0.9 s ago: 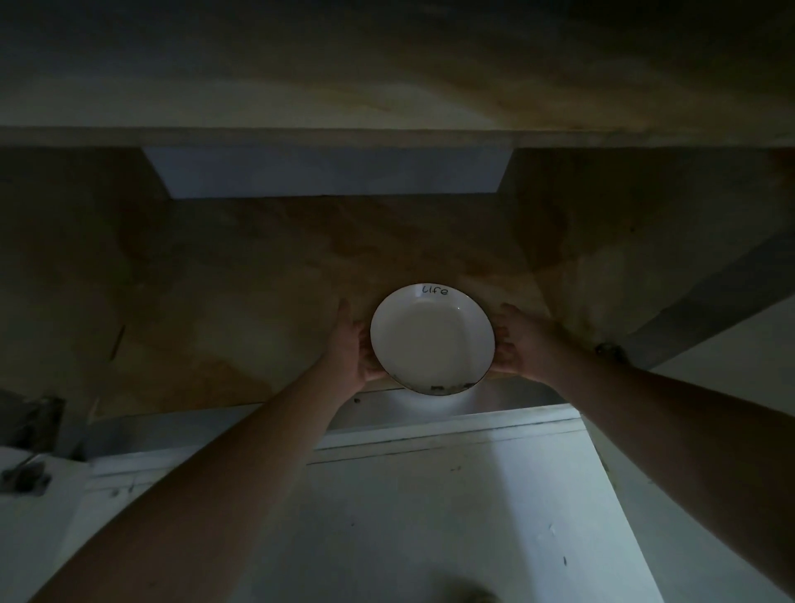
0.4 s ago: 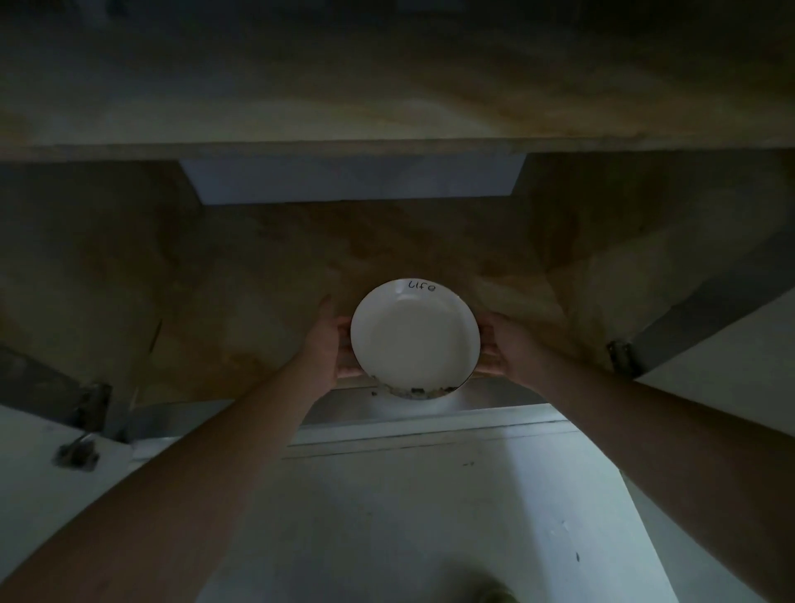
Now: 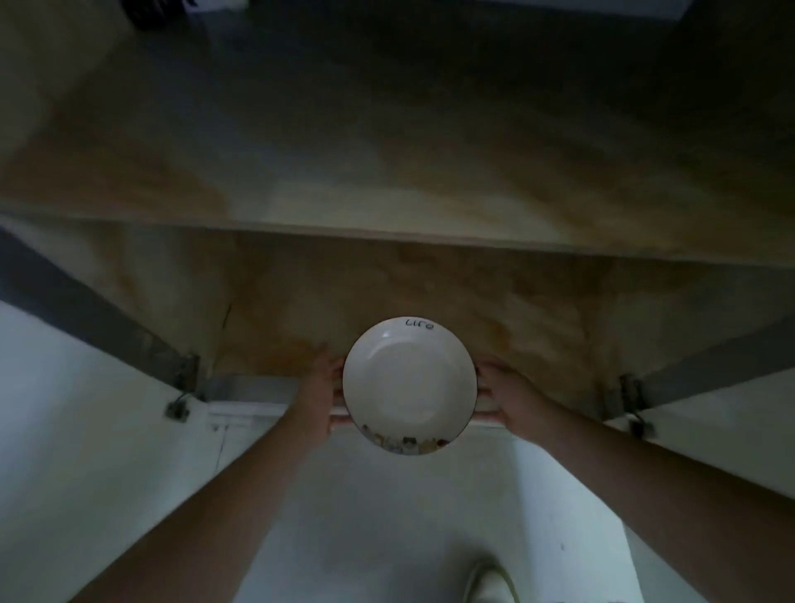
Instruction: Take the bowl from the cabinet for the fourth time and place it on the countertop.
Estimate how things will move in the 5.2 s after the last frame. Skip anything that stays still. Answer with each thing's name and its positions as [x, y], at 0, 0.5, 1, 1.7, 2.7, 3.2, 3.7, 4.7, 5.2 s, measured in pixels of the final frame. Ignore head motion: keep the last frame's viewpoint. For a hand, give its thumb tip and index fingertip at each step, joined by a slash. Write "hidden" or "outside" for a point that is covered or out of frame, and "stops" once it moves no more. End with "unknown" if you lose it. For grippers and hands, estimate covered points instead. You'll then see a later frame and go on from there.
white bowl with cartoon cats and "Life" lettering: [410, 385] [308, 597] hidden hidden hidden hidden hidden hidden hidden
left hand: [327, 345]/[358, 360] [101, 529]/[172, 523] unknown
right hand: [470, 359]/[456, 360] [489, 512]/[447, 492] unknown

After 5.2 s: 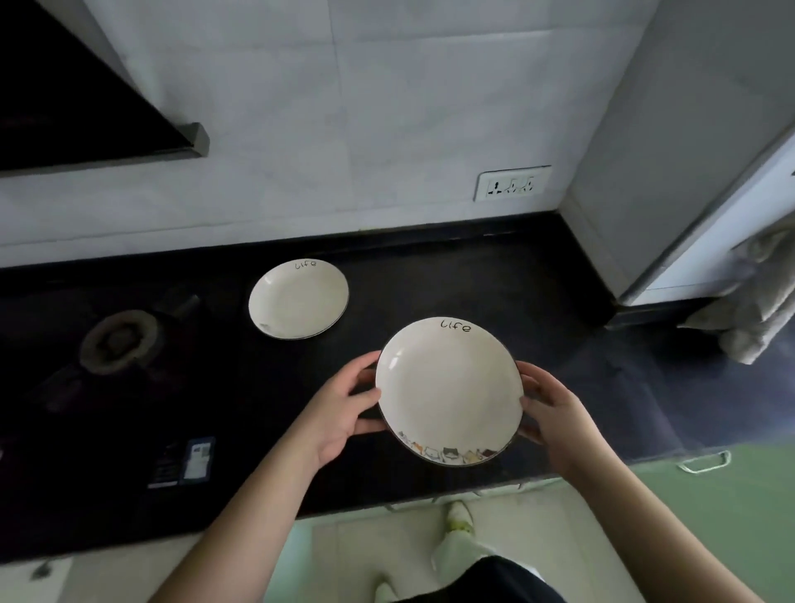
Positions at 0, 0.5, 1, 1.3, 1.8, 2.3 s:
white bowl with cartoon cats and "Life" lettering: [450, 392] [452, 359] [455, 355] [455, 355] [454, 330] [446, 281]
left hand: [382, 391]/[389, 354] [401, 365]/[394, 337] [408, 366]/[396, 340] [401, 364]/[388, 352] [404, 346]/[405, 337] [405, 294]/[408, 285]
right hand: [513, 395]/[507, 366] [502, 357]/[495, 336] [501, 347]/[496, 329] [513, 361]/[505, 344] [508, 350]/[497, 330] [493, 289]/[497, 286]

